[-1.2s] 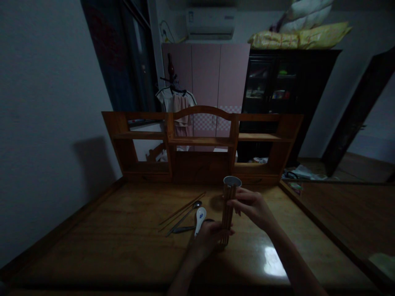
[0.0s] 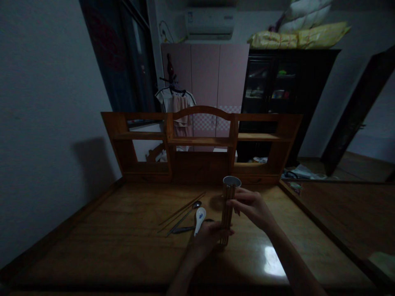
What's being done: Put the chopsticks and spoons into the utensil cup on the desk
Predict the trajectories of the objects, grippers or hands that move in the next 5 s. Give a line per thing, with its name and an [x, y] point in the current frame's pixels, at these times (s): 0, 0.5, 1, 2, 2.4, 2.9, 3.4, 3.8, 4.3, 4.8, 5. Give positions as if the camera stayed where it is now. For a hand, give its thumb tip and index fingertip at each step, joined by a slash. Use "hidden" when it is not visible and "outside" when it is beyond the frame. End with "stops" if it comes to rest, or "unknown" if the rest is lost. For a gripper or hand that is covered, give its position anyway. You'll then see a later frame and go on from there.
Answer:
right hand: [229, 202]/[231, 209] [229, 202]/[228, 207] [229, 203]/[228, 207] [230, 204]/[229, 208] [228, 204]/[229, 206] [230, 198]/[228, 201] [232, 209]/[227, 207] [233, 207]/[224, 201] [237, 204]/[227, 200] [236, 207]/[229, 203] [234, 208]/[229, 206]

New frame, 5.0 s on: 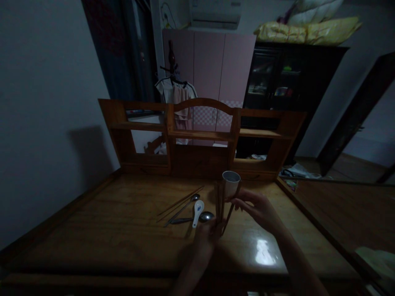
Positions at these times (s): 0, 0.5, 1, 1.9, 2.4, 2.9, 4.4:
bundle of wooden chopsticks: [222, 208] [198, 203] [168, 215] [169, 196] [209, 222] hidden [227, 212]
single wooden chopstick: [231, 210] [234, 193] [187, 208] stops
left hand: [226, 221]/[227, 223] [212, 218]/[213, 220] [174, 235]/[175, 242] [163, 205]/[163, 210] [167, 202]/[171, 198] [177, 203]/[177, 203] [225, 228]/[226, 227]
right hand: [234, 201]/[229, 200] [239, 171]/[238, 175] [196, 186]/[197, 180] [196, 188]/[197, 194] [220, 199]/[222, 205] unknown

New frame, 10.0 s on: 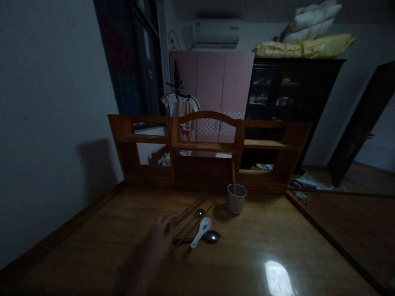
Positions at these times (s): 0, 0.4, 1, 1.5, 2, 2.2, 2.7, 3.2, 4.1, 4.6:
pair of wooden chopsticks: [186, 213] [186, 213] [186, 214] [185, 211] [186, 216] [186, 213] [184, 215] [184, 214] [214, 216] [231, 240]
left hand: [174, 220]/[178, 218] [175, 221]/[172, 219] [173, 227]/[170, 223] [178, 221]/[175, 220] [185, 234]/[184, 229] [181, 223]/[181, 222] [175, 226]/[174, 221] [174, 227]/[172, 221] [209, 239]/[214, 242] [234, 256]/[238, 263]

